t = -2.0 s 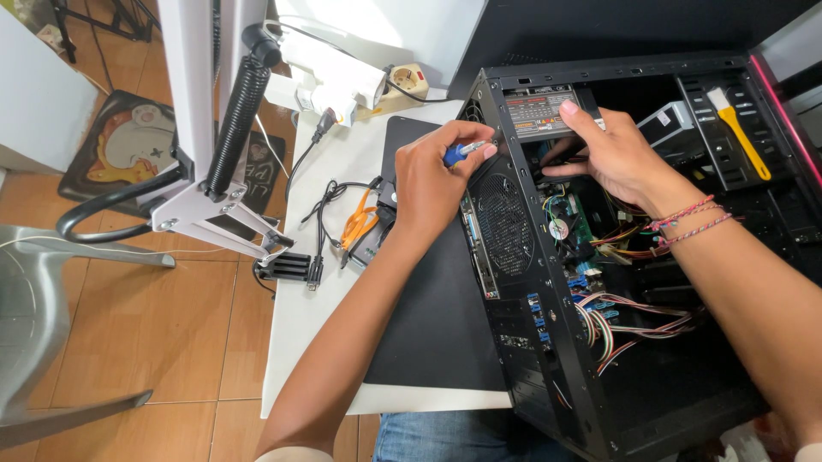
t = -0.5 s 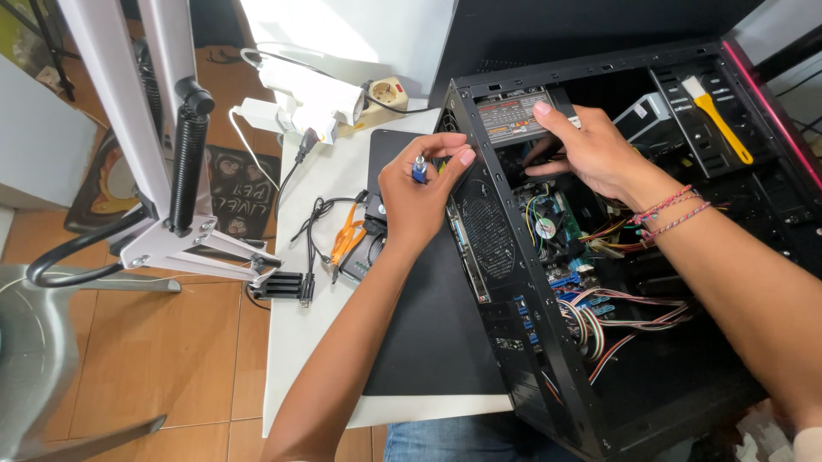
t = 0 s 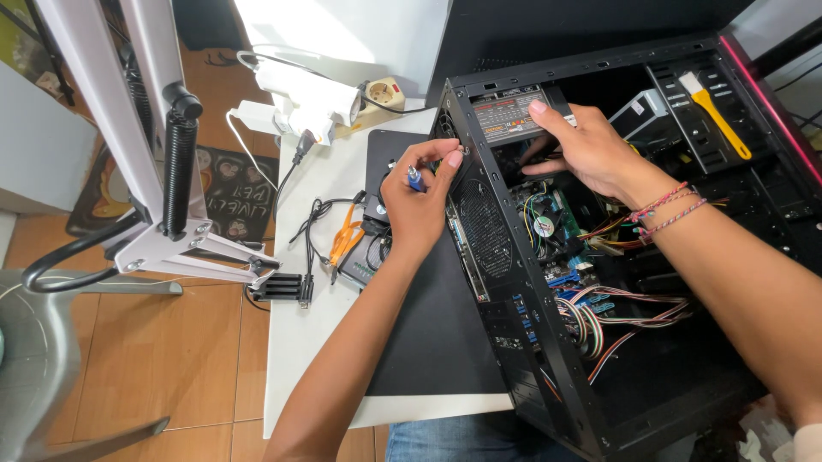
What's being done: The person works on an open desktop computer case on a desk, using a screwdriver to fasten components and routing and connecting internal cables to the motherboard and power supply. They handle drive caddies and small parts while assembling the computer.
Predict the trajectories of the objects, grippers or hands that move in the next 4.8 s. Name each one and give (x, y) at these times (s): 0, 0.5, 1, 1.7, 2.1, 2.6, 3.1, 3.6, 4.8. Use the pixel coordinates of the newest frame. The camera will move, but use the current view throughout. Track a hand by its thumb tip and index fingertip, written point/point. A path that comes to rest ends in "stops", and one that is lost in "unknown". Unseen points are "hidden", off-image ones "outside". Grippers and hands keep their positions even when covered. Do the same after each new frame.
left hand: (458, 156)/(452, 145) (457, 153)/(453, 144) (459, 154)/(451, 143) (460, 156)/(452, 139) (462, 160)/(452, 143) (462, 154)/(438, 135) (462, 157)/(441, 134) (462, 154)/(436, 132) (464, 163)/(436, 125)

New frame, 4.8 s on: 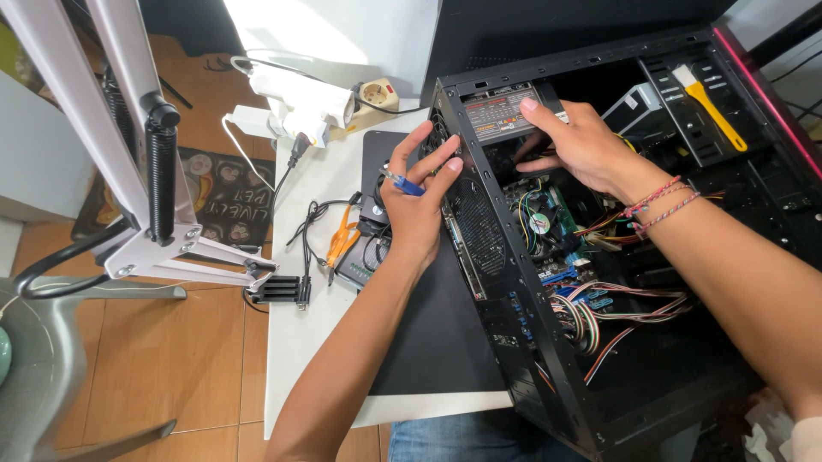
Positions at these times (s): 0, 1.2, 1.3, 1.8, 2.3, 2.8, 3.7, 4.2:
blue-handled screwdriver: (406, 185) (409, 188) (404, 182) (408, 182) (406, 179) (405, 178) (415, 181) (429, 183)
left hand: (458, 165)/(429, 129) (455, 163)/(451, 146) (452, 162)/(440, 147) (457, 159)/(451, 145) stops

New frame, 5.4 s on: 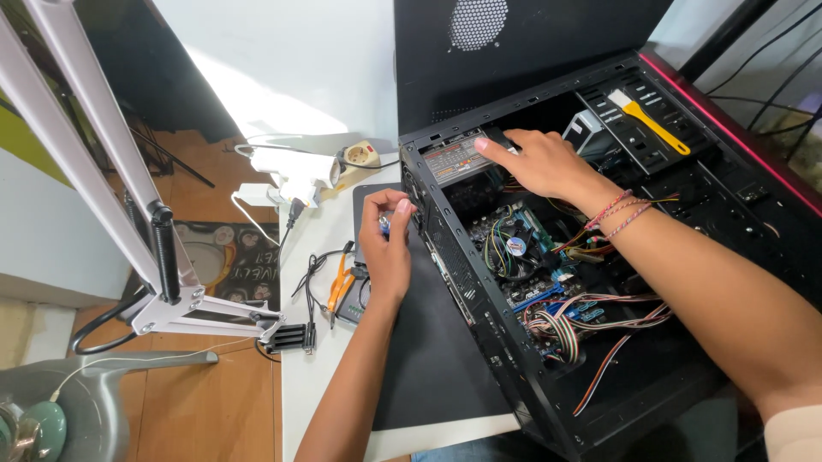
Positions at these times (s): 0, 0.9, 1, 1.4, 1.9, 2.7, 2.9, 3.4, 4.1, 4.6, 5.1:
blue-handled screwdriver: (384, 226) (696, 189) (745, 184) outside hidden hidden hidden hidden hidden hidden hidden
small silver screw: (414, 207) (698, 188) hidden hidden hidden hidden hidden hidden hidden hidden hidden
left hand: (404, 202)/(404, 200) (698, 191)/(695, 189) (742, 189)/(731, 189) outside outside (777, 154)/(770, 151) (764, 158)/(761, 157) (757, 159)/(752, 160) (752, 164)/(748, 161) (756, 177)/(749, 171) (745, 179)/(733, 177)
right hand: (482, 144)/(512, 134) (717, 185)/(701, 175) (801, 187)/(783, 172) outside outside (774, 177)/(777, 173) (766, 183)/(766, 182) (768, 177)/(766, 182) (774, 180)/(770, 178) (794, 180)/(774, 185) (783, 178)/(777, 180)

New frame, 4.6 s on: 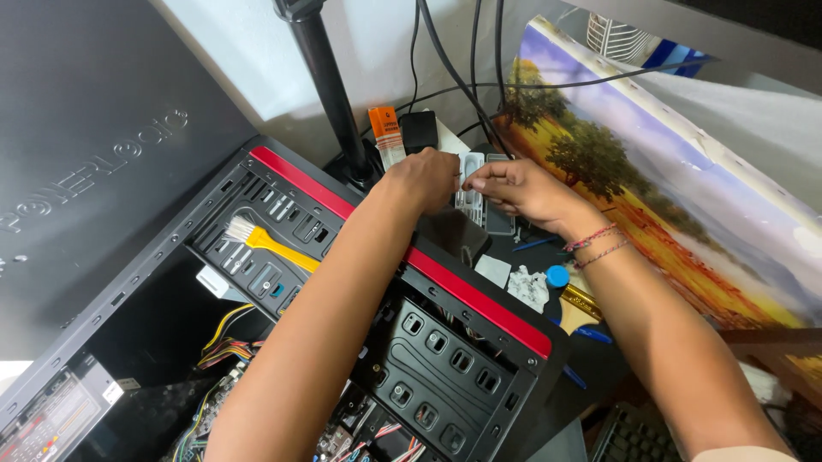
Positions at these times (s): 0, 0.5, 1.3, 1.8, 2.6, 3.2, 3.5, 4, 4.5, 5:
blue-handled screwdriver: hidden hidden hidden hidden hidden hidden (482, 163) (397, 335) outside outside
small silver screw: hidden hidden hidden hidden hidden hidden (507, 208) (468, 301) outside outside
left hand: (453, 188)/(449, 179) (450, 191)/(445, 188) (449, 193)/(446, 190) (450, 191)/(447, 191) (449, 190)/(446, 190) (469, 154)/(459, 156) (506, 180)/(502, 171) (450, 369)/(440, 353) outside outside
right hand: (476, 184)/(468, 193) (480, 172)/(481, 172) (476, 183)/(474, 179) (477, 178)/(478, 180) (475, 179)/(479, 177) (500, 184)/(495, 186) (521, 211)/(512, 214) (478, 304)/(449, 292) outside outside

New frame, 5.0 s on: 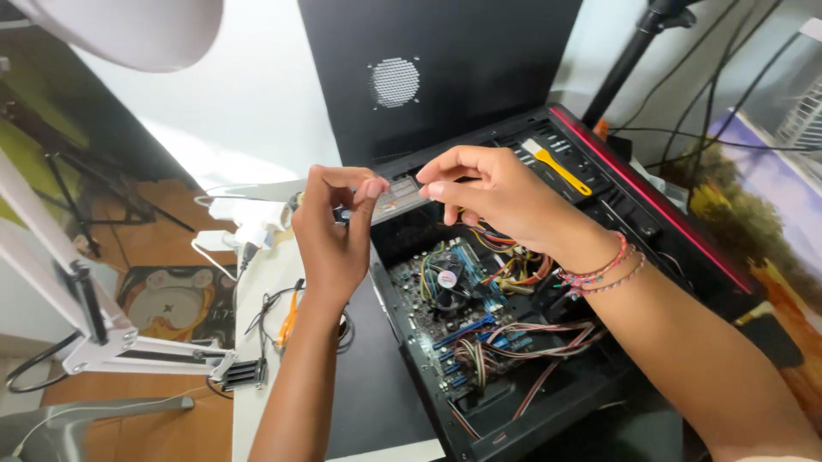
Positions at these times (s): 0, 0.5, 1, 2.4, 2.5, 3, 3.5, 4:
blue-handled screwdriver: (347, 213) (282, 238) (278, 241) (294, 235) (297, 234) (301, 228) stops
small silver screw: (388, 187) (311, 212) (304, 214) (316, 208) (316, 206) (322, 204) (321, 205) hidden
left hand: (381, 186)/(369, 185) (300, 206)/(304, 210) (298, 215)/(299, 221) (314, 213)/(313, 209) (313, 211)/(313, 208) (319, 208)/(315, 203) (318, 208)/(313, 204) (322, 207)/(322, 206)
right hand: (433, 192)/(422, 185) (399, 201)/(411, 175) (392, 198)/(404, 193) (393, 198)/(390, 201) stops

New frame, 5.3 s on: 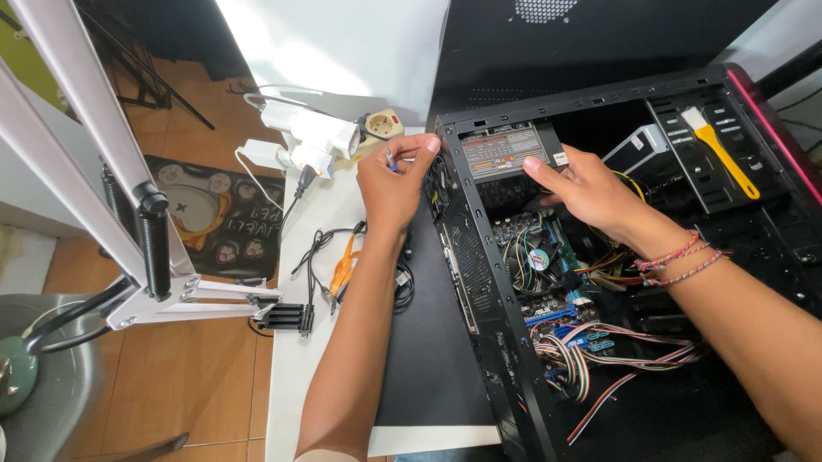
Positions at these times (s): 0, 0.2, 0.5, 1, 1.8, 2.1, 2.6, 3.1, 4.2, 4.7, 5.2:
left hand: (436, 142)/(431, 141) (435, 140)/(431, 141) (436, 142)/(429, 138) (434, 145)/(429, 135) (435, 146)/(421, 130) (431, 140)/(416, 126) (437, 144)/(413, 123) (425, 133)/(423, 139) (434, 138)/(427, 145) (433, 144)/(428, 135) (431, 137)/(426, 143)

